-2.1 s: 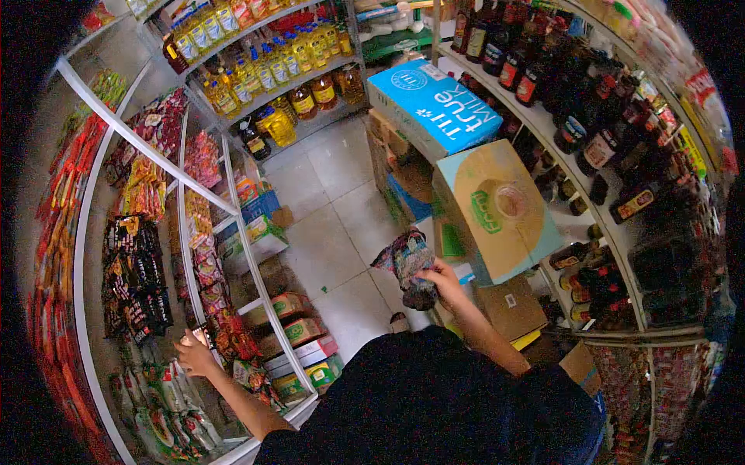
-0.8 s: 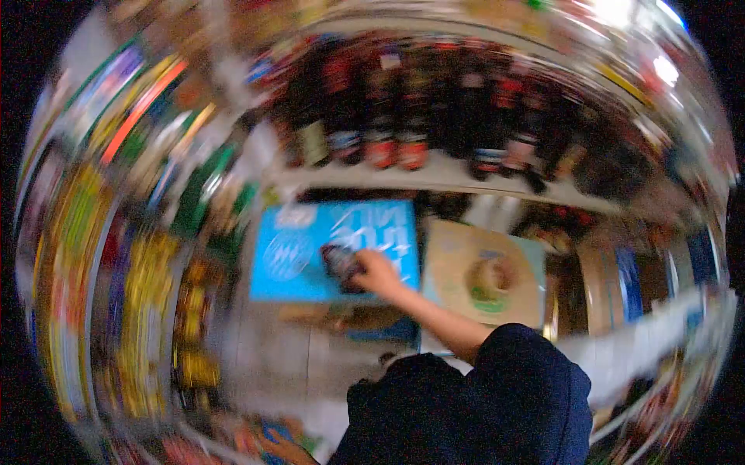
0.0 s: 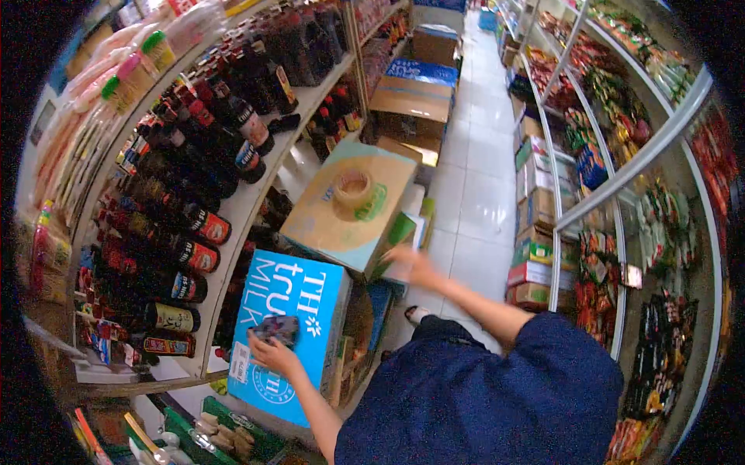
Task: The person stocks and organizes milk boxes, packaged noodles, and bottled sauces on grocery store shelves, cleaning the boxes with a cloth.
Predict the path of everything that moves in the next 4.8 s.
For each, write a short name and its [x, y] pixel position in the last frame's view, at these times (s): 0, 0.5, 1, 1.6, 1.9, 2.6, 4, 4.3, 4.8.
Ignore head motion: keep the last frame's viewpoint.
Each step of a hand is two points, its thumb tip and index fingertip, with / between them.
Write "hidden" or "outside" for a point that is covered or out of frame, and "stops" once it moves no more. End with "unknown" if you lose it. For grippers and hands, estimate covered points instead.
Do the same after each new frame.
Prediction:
dark grey cleaning cloth: [277, 331] [283, 333] [273, 328] [265, 373] [288, 331] [250, 371] [287, 300] [284, 399] [270, 358]
smartphone with lit screen: [632, 276] [635, 276] [637, 248] [524, 185] [579, 193] hidden [631, 283] stops
left hand: [269, 339]/[251, 330] [284, 330]/[267, 334] [281, 321]/[264, 327] [273, 367]/[261, 367] [296, 331]/[280, 327] [254, 361]/[242, 369] [266, 407]/[267, 406] [265, 411]/[269, 406] [262, 416]/[270, 404]
right hand: [393, 275]/[387, 259] [638, 263]/[643, 265] [633, 243]/[638, 239] [530, 182]/[528, 171] [575, 191]/[579, 182] [614, 221]/[619, 216] [288, 308]/[281, 292] [288, 415]/[270, 410] [276, 371]/[264, 357]

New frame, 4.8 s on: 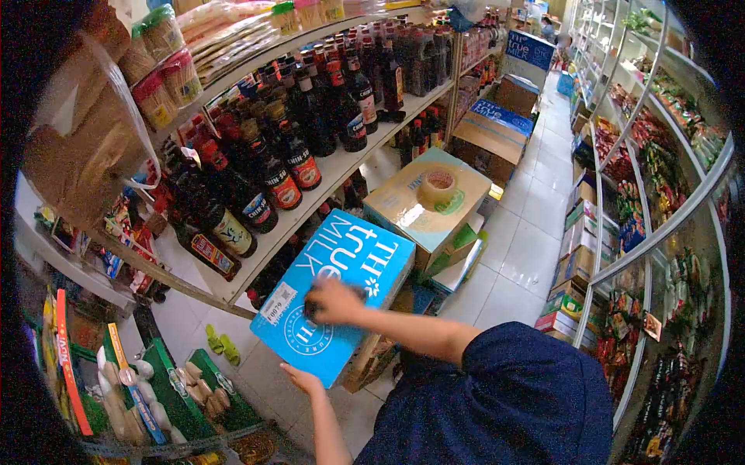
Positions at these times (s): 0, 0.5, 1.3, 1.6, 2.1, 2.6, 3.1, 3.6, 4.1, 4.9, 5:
dark grey cleaning cloth: [319, 302] [354, 243] [338, 229] [266, 330] [310, 277] [390, 244] [338, 379] [359, 354] [353, 350] [372, 334] [368, 352]
left hand: [280, 361]/[289, 355] [284, 360]/[284, 357] [287, 359]/[284, 355] [285, 360]/[282, 359] [285, 358]/[284, 357] [287, 359]/[288, 358] [288, 316]/[274, 307] [290, 306]/[279, 288] [306, 316]/[305, 293] stops
right hand: [320, 317]/[313, 299] [344, 247]/[345, 231] [335, 232]/[339, 216] [268, 334]/[257, 319] [312, 285]/[307, 269] [389, 245]/[390, 231] [348, 386]/[337, 374] [362, 358]/[369, 340] [356, 354]/[366, 344] [375, 329]/[384, 322] [373, 347]/[378, 338]

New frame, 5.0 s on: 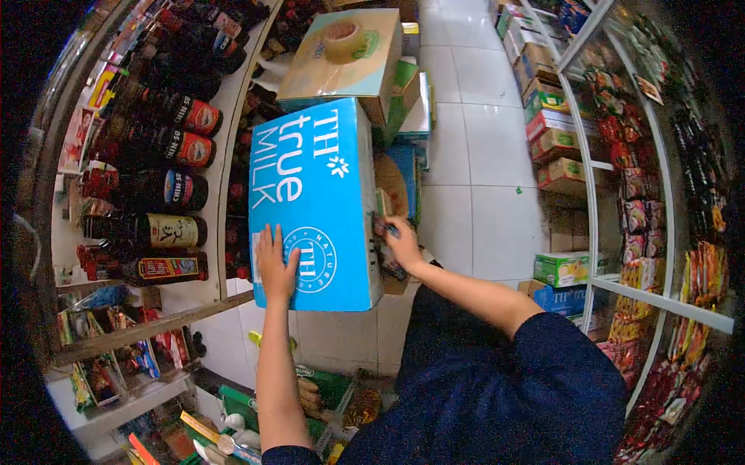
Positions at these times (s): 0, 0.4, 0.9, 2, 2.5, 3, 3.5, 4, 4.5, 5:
dark grey cleaning cloth: [385, 241] [359, 120] [366, 177] [370, 311] [301, 304] [320, 299] [303, 281] [313, 200] [281, 122] [275, 151]
right hand: [386, 232]/[384, 219] [359, 116]/[365, 110] [361, 187]/[373, 163] [394, 294]/[393, 284] [316, 286]/[297, 284] [323, 308]/[345, 293] [351, 273]/[372, 254] [347, 259]/[368, 242] [335, 259]/[359, 229] [333, 261]/[355, 231]

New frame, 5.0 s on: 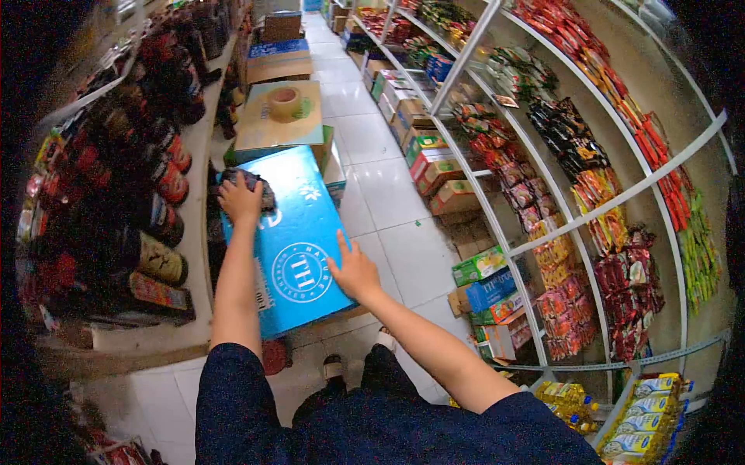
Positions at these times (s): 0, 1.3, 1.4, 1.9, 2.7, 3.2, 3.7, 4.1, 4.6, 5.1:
dark grey cleaning cloth: [246, 189] [293, 187] [319, 206] [310, 262] [250, 189] [283, 287] [329, 259] [262, 210] [295, 174] [277, 232]
left hand: [259, 183]/[238, 174] [306, 180]/[290, 166] [335, 204]/[321, 185] [327, 264]/[315, 239] [258, 180]/[240, 173] [293, 282]/[268, 265] [345, 265]/[328, 240] [274, 203]/[257, 194] [314, 172]/[296, 160] [296, 229]/[275, 216]
right hand: [329, 261]/[342, 231] [353, 242]/[351, 249] [354, 245]/[354, 251] [352, 244]/[353, 253] stops

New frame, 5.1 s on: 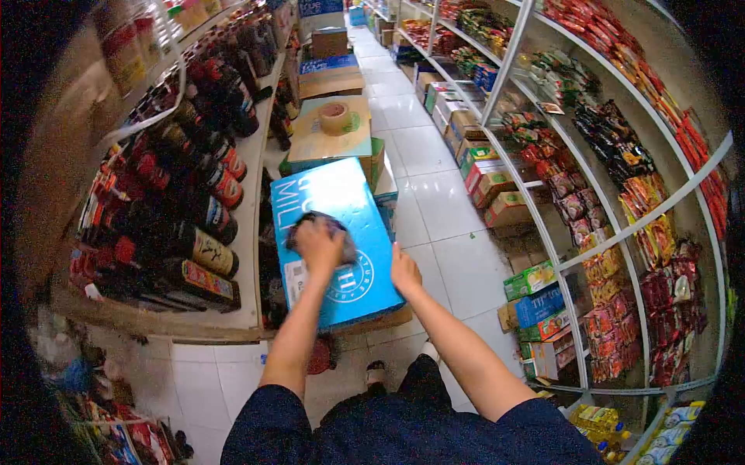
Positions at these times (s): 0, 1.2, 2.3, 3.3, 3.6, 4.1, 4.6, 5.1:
dark grey cleaning cloth: [324, 236] [314, 287] [301, 184] [317, 329] [356, 369] [483, 359] [566, 341] [601, 309]
left hand: [341, 235]/[323, 222] [347, 290]/[325, 271] [310, 176]/[296, 166] [324, 327]/[296, 311] [364, 372]/[345, 340] [473, 373]/[491, 351] [561, 340]/[571, 315] [598, 296]/[607, 289]
right hand: [395, 245]/[394, 258] [404, 239]/[399, 257] [391, 244]/[392, 257] [392, 244]/[395, 258] [402, 274]/[401, 279] [498, 353]/[478, 346] [566, 340]/[561, 335] [612, 321]/[606, 311]

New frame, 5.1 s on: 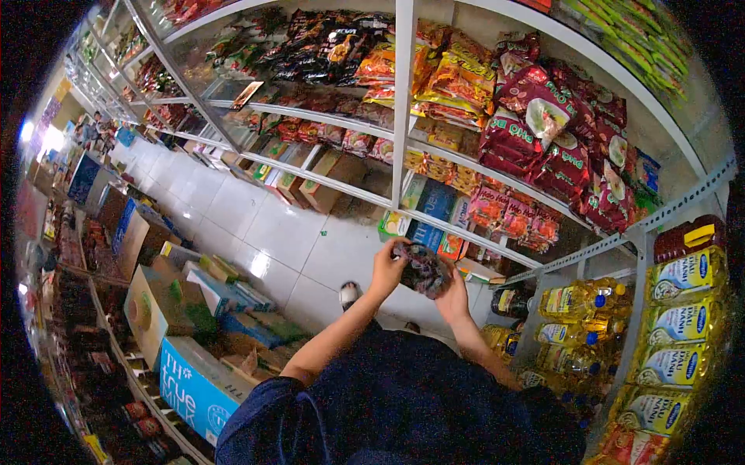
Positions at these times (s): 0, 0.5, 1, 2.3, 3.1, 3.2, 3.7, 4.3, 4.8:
dark grey cleaning cloth: [424, 270] [447, 144] [431, 132] [435, 136] [420, 128] stops
left hand: [405, 261]/[410, 243] [401, 149]/[395, 121] [410, 139]/[407, 130] [409, 138]/[404, 126] stops
right hand: [454, 267]/[441, 256] [443, 152]/[465, 142] [437, 145]/[435, 122] [435, 144]/[438, 129] [420, 135]/[421, 120] [420, 136]/[420, 120] [425, 137]/[427, 125] [425, 129]/[429, 118] [430, 133]/[434, 122]

